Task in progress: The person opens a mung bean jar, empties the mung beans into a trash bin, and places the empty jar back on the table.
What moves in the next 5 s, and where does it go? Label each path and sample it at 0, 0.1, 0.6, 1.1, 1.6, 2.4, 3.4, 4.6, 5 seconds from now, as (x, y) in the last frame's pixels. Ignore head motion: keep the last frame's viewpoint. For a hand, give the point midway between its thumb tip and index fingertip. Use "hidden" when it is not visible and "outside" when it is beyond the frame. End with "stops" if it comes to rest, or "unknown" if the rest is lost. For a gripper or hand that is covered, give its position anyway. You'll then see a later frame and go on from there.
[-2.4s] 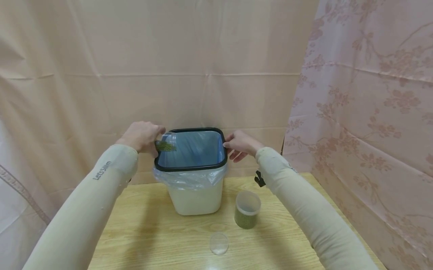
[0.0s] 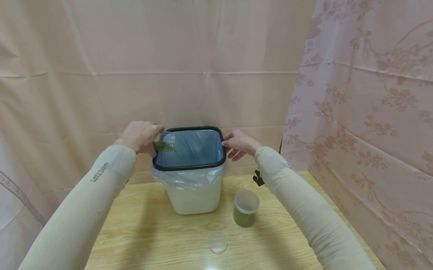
open clear plastic jar: (164, 142) (163, 142) (165, 142) (166, 143) (167, 143) (170, 144) stops
left hand: (159, 145) (159, 145) (159, 145) (160, 146) (161, 146) (166, 142) (171, 142) (172, 144) (170, 147)

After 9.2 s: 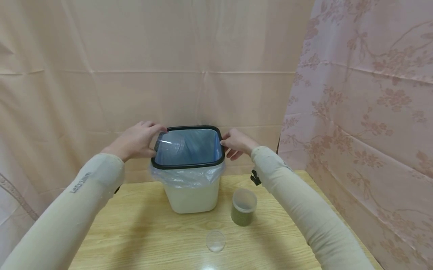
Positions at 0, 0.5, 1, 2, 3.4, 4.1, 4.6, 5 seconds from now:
open clear plastic jar: (168, 143) (161, 144) (153, 146) (138, 160) (145, 193) (163, 216) (172, 224) (174, 225)
left hand: (162, 142) (160, 143) (150, 148) (142, 164) (150, 195) (166, 216) (175, 222) (177, 226)
right hand: (221, 143) (221, 143) (221, 143) (221, 143) (225, 155) (220, 177) (216, 188) (213, 197)

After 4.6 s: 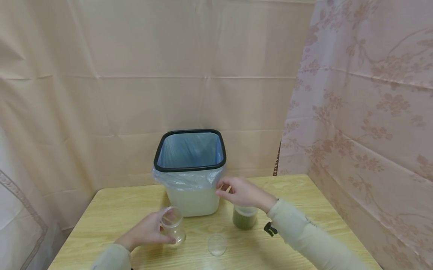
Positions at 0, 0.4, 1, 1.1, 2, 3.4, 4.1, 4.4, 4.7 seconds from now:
left hand: (177, 225) (179, 229) (180, 230) (180, 230) (177, 224) (210, 212) (230, 206) (236, 205) (241, 205)
right hand: (217, 191) (214, 200) (217, 203) (218, 204) (220, 207) (241, 201) (253, 203) stops

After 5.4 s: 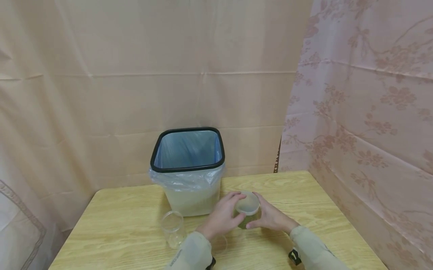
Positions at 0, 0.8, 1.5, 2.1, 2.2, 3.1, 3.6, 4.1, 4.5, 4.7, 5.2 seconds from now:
lidded jar of mung beans: (248, 210) (247, 210) (247, 209) (247, 209) (246, 209) (242, 208) (238, 209) (236, 212) (235, 217) stops
left hand: (246, 204) (243, 207) (243, 210) (242, 210) (242, 210) (241, 209) (237, 208) (233, 210) (232, 217) (231, 218) (229, 220)
right hand: (250, 207) (248, 208) (246, 209) (246, 210) (245, 209) (242, 209) (238, 211) (236, 214) (236, 217) stops

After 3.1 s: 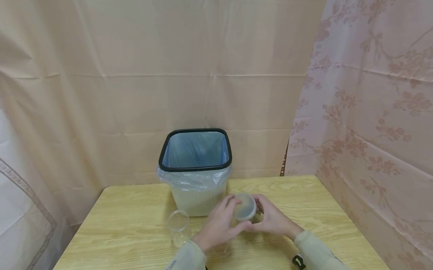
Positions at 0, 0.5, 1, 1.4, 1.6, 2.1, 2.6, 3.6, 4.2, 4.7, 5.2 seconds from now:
lidded jar of mung beans: (248, 210) (244, 211) (242, 213) (241, 219) stops
left hand: (246, 211) (243, 209) (239, 211) (238, 218) (237, 220) (235, 221) (232, 221) stops
right hand: (247, 211) (243, 213) (241, 215) (242, 218) stops

